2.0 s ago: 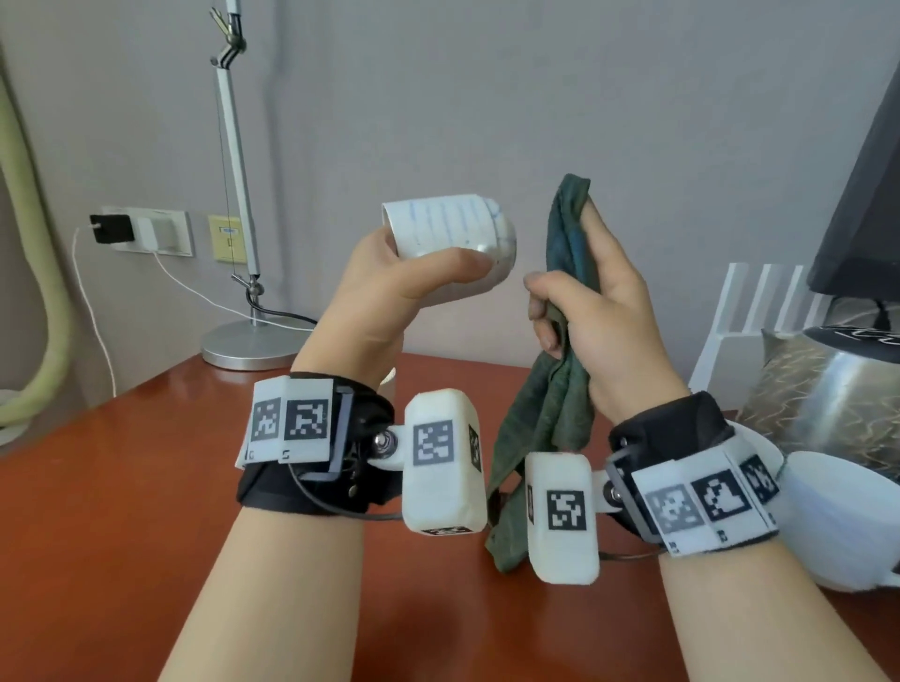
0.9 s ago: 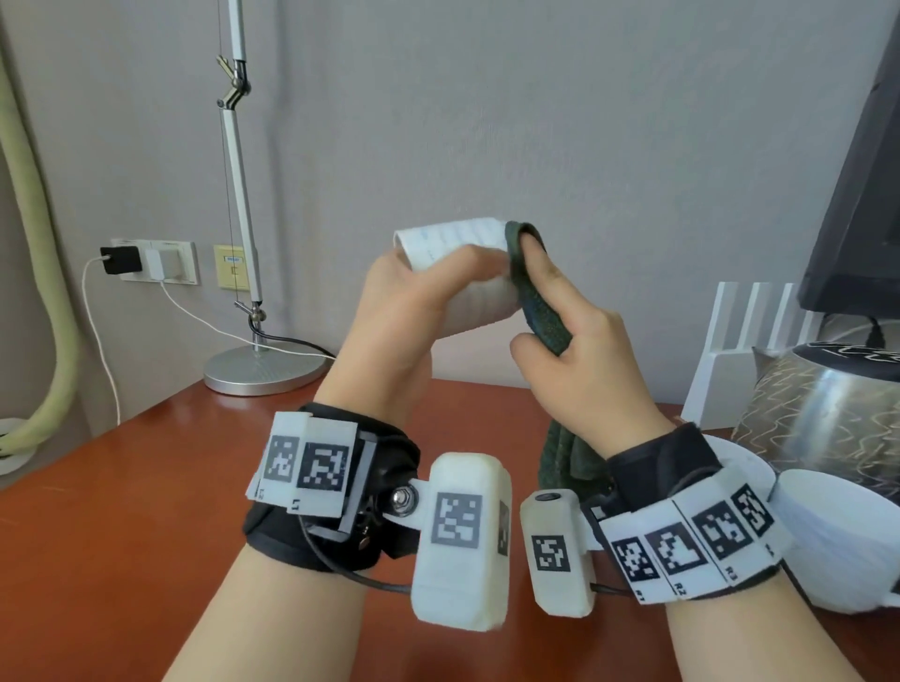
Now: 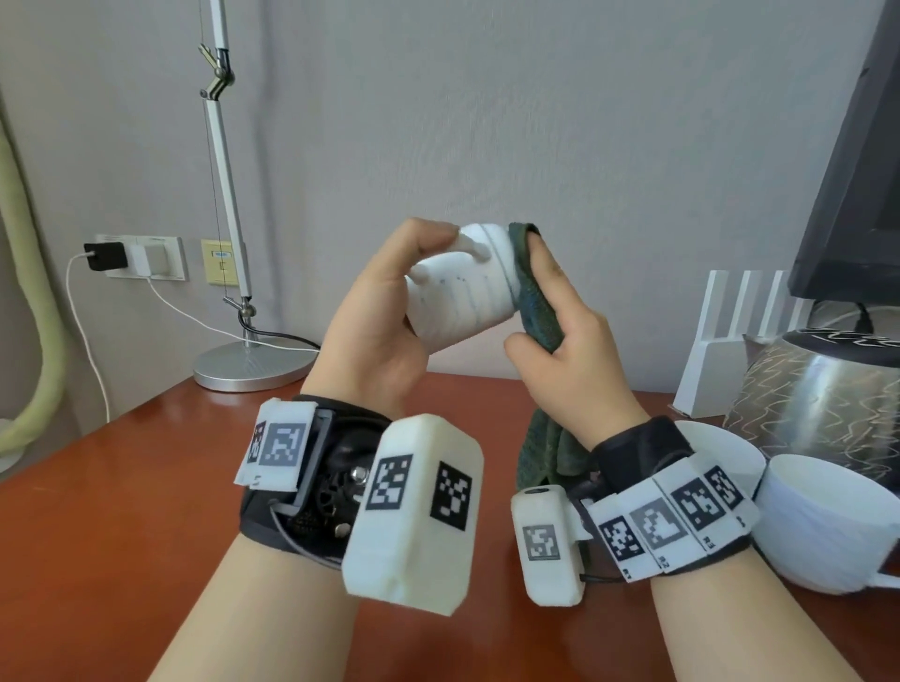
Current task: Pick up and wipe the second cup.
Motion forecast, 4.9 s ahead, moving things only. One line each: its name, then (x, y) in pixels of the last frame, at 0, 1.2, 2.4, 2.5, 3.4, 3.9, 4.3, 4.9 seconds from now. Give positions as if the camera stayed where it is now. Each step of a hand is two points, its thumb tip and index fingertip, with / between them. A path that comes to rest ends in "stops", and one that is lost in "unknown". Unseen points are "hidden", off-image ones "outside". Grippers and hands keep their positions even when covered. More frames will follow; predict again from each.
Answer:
white cup with blue marks: (461, 287) (459, 274) (431, 292) (430, 288) (436, 298) (429, 306) (431, 318) (418, 323)
dark green cloth: (551, 408) (566, 408) (555, 429) (556, 429) (550, 435) (551, 436) (546, 444) (538, 452)
left hand: (458, 238)/(477, 254) (489, 333)/(499, 274) (434, 333)/(462, 284) (431, 328)/(457, 281) (447, 343)/(466, 299) (437, 355)/(451, 313) (443, 361)/(455, 320) (443, 369)/(446, 335)
right hand: (517, 331)/(522, 223) (537, 322)/(520, 223) (519, 346)/(473, 271) (522, 342)/(478, 267) (516, 336)/(461, 255) (519, 342)/(458, 277) (502, 347)/(439, 285) (487, 365)/(415, 308)

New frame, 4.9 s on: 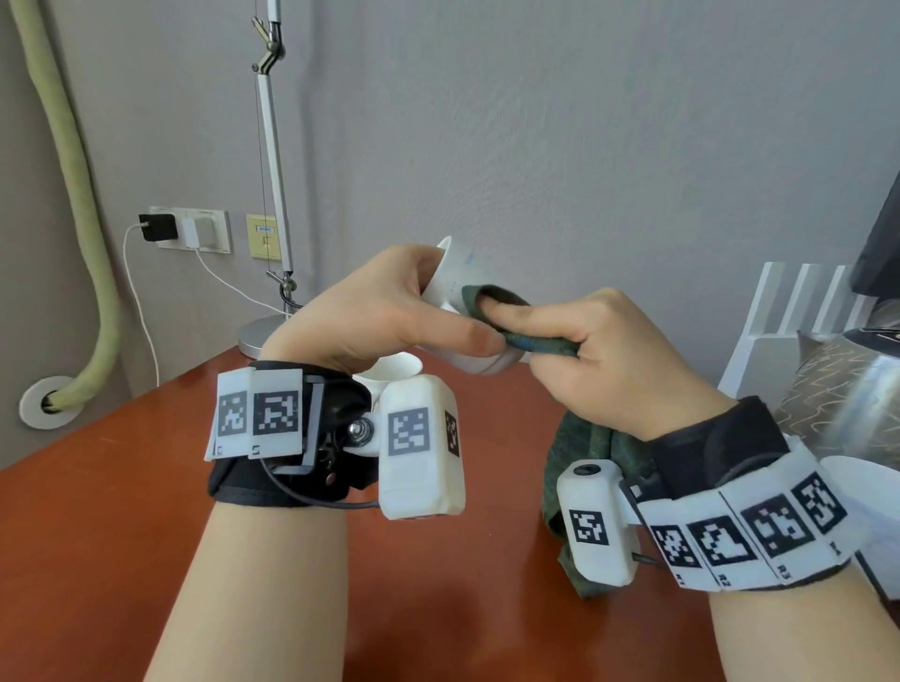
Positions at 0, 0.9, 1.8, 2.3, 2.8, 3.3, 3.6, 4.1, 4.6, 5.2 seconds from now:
white cup with blue marks: (471, 301) (465, 295) (483, 291) (487, 291) (466, 229) (467, 235) (490, 255) (488, 243) (491, 248) (498, 231)
dark green cloth: (588, 433) (585, 436) (595, 431) (585, 432) (586, 418) (585, 423) (588, 420) (598, 419) (577, 439) (589, 403)
left hand: (495, 347)/(496, 314) (497, 341)/(501, 307) (518, 359)/(504, 310) (527, 361)/(518, 312) (491, 309)/(494, 230) (493, 325)/(499, 246) (520, 348)/(528, 281) (511, 333)/(520, 259) (514, 347)/(524, 281) (532, 314)/(524, 240)
right hand: (537, 346)/(472, 285) (542, 345)/(479, 276) (554, 326)/(495, 242) (539, 324)/(497, 227) (565, 311)/(518, 216) (551, 316)/(502, 233) (563, 305)/(526, 216) (574, 302)/(534, 222) (520, 320)/(471, 246) (554, 286)/(571, 165)

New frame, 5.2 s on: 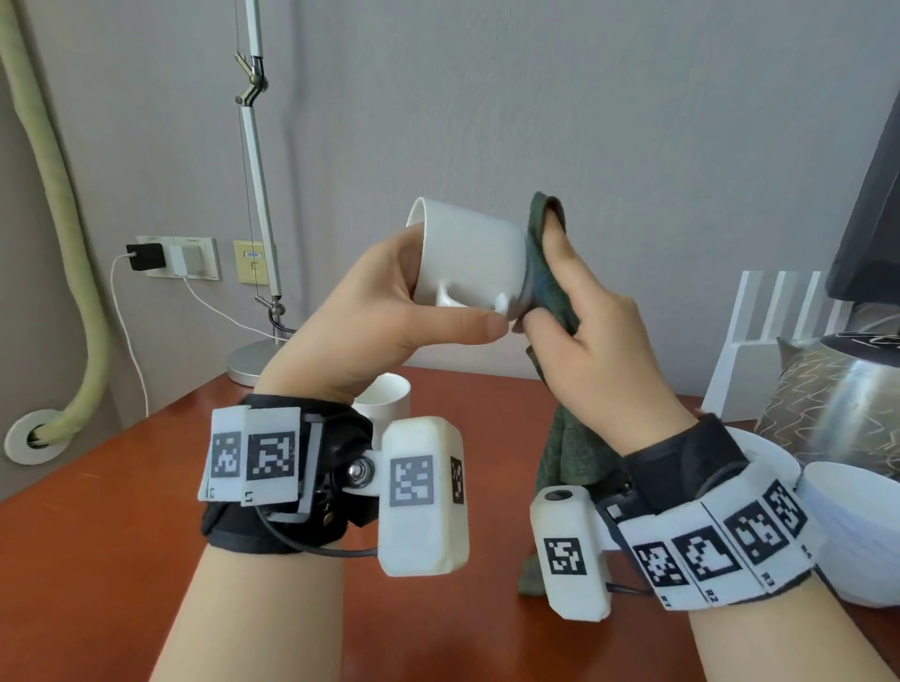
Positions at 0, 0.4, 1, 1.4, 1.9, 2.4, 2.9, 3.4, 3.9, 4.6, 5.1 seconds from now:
white cup with blue marks: (471, 257) (475, 246) (456, 241) (438, 247) (436, 233) (472, 258) (439, 239) (467, 257) (438, 235) (457, 246) (452, 246)
dark green cloth: (570, 422) (564, 402) (553, 409) (556, 417) (566, 415) (574, 417) (553, 431) (564, 416) (552, 437) (552, 438) (559, 438)
left hand: (507, 338)/(498, 265) (498, 312)/(497, 234) (491, 279)/(479, 220) (470, 284)/(476, 225) (468, 277)/(470, 213) (497, 328)/(511, 260) (471, 303)/(481, 233) (483, 331)/(498, 254) (464, 284)/(467, 218) (492, 311)/(505, 248) (490, 318)/(498, 246)
right hand: (531, 308)/(539, 192) (499, 295)/(565, 193) (496, 302)/(561, 188) (512, 325)/(506, 217) (529, 328)/(527, 208) (539, 321)/(528, 201) (516, 332)/(507, 215) (527, 322)/(538, 192) (530, 339)/(502, 237) (525, 330)/(504, 211) (536, 329)/(506, 219)

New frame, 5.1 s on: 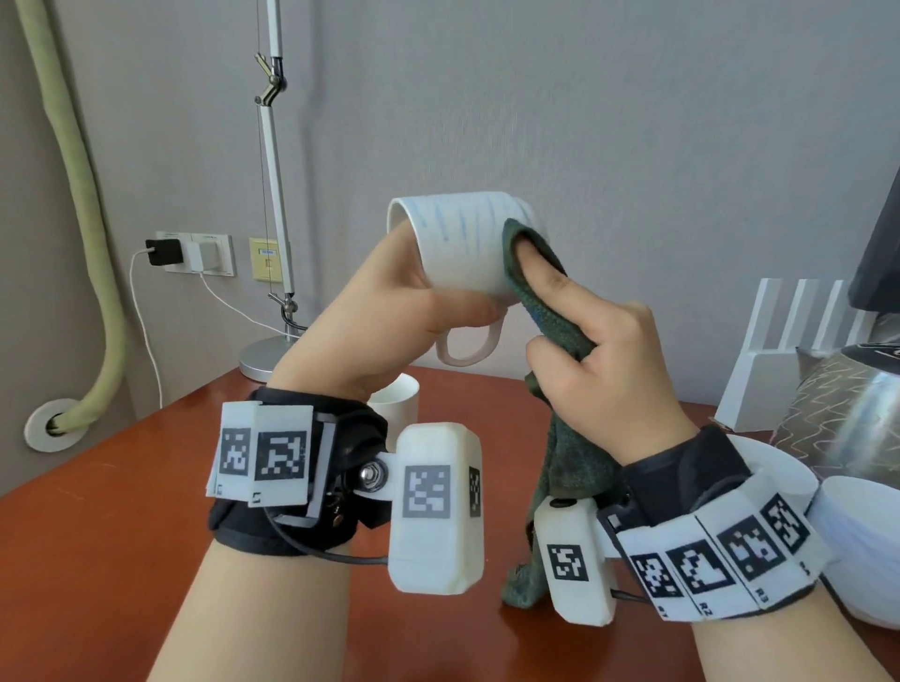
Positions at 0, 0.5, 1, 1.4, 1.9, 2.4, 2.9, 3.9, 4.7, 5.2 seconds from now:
white cup with blue marks: (464, 246) (471, 258) (463, 279) (451, 273) (453, 279) (440, 273) (437, 274) (438, 281) (441, 277) (432, 279)
dark green cloth: (568, 443) (557, 435) (549, 449) (546, 463) (543, 468) (536, 467) (533, 473) (509, 490) (514, 485) (519, 496)
left hand: (501, 320)/(510, 247) (488, 190)/(521, 224) (386, 226)/(480, 246) (361, 216)/(468, 242) (373, 212)/(482, 246) (354, 201)/(473, 236) (350, 209)/(460, 234) (368, 199)/(470, 248) (380, 188)/(459, 245) (404, 173)/(455, 255)
right hand: (547, 332)/(520, 220) (540, 318)/(549, 200) (534, 351)/(547, 234) (516, 354)/(490, 249) (515, 358)/(470, 266) (510, 358)/(485, 258) (499, 360)/(498, 247) (474, 375)/(441, 268) (488, 372)/(469, 255) (490, 370)/(465, 249)

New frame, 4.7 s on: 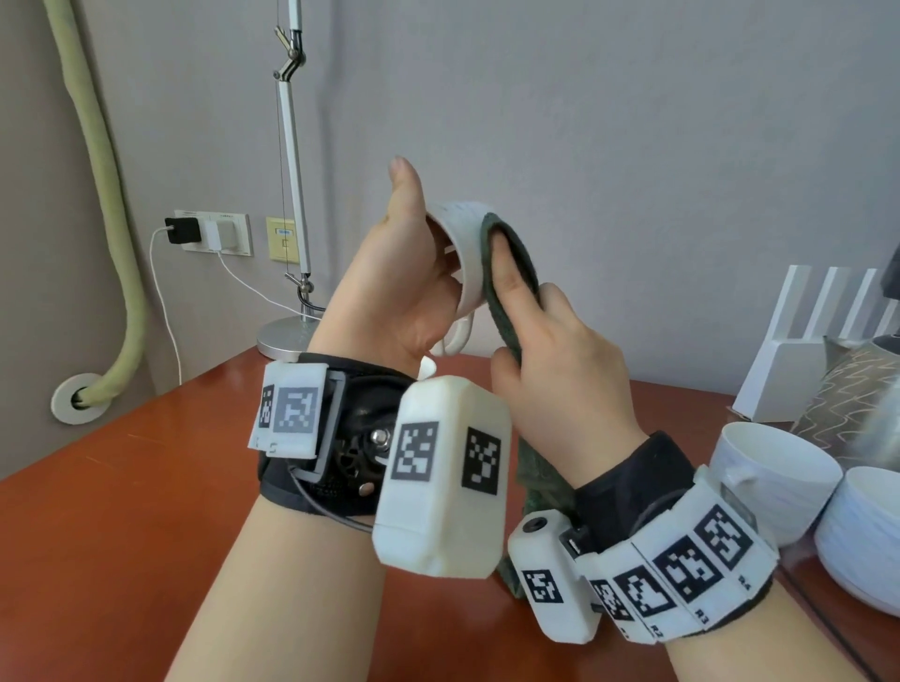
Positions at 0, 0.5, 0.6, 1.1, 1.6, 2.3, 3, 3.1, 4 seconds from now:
white cup with blue marks: (464, 256) (458, 255) (444, 254) (459, 253) (474, 259) (475, 260) (474, 276) (468, 286) (420, 250)
dark green cloth: (534, 464) (540, 474) (536, 487) (530, 473) (548, 458) (550, 461) (573, 392) (571, 393) (511, 381)
left hand: (406, 162)/(483, 223) (432, 145)/(482, 231) (414, 151)/(466, 232) (400, 156)/(470, 218) (416, 163)/(497, 226) (437, 152)/(476, 222) (474, 164)/(470, 231) (507, 229)/(476, 259) (475, 262)/(471, 250)
right hand: (510, 352)/(496, 232) (513, 350)/(492, 226) (490, 348)/(462, 237) (507, 359)/(489, 234) (530, 347)/(518, 218) (537, 343)/(534, 204) (583, 252)/(573, 221) (592, 246)/(567, 231) (529, 295)/(521, 294)

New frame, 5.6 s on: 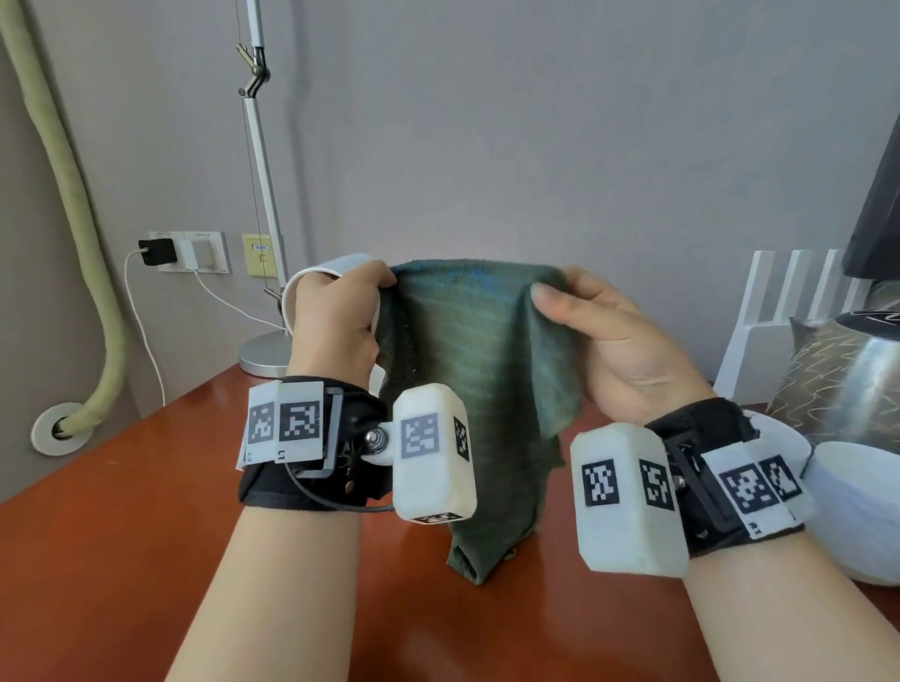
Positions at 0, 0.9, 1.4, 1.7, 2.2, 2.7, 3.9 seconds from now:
white cup with blue marks: (335, 281) (434, 270) (474, 269) (467, 274) (421, 261) (415, 256) (450, 274)
dark green cloth: (481, 387) (550, 367) (543, 370) (537, 378) (514, 439) (512, 451) (525, 444)
left hand: (391, 276)/(386, 265) (342, 224)/(424, 246) (383, 232)/(474, 253) (396, 238)/(462, 238) (339, 210)/(438, 237) (329, 208)/(426, 219) (377, 228)/(470, 243)
right hand: (536, 299)/(532, 285) (515, 278)/(579, 177) (515, 280)/(590, 189) (494, 293)/(580, 191) (502, 335)/(447, 269) (488, 341)/(449, 270) (501, 330)/(477, 246)

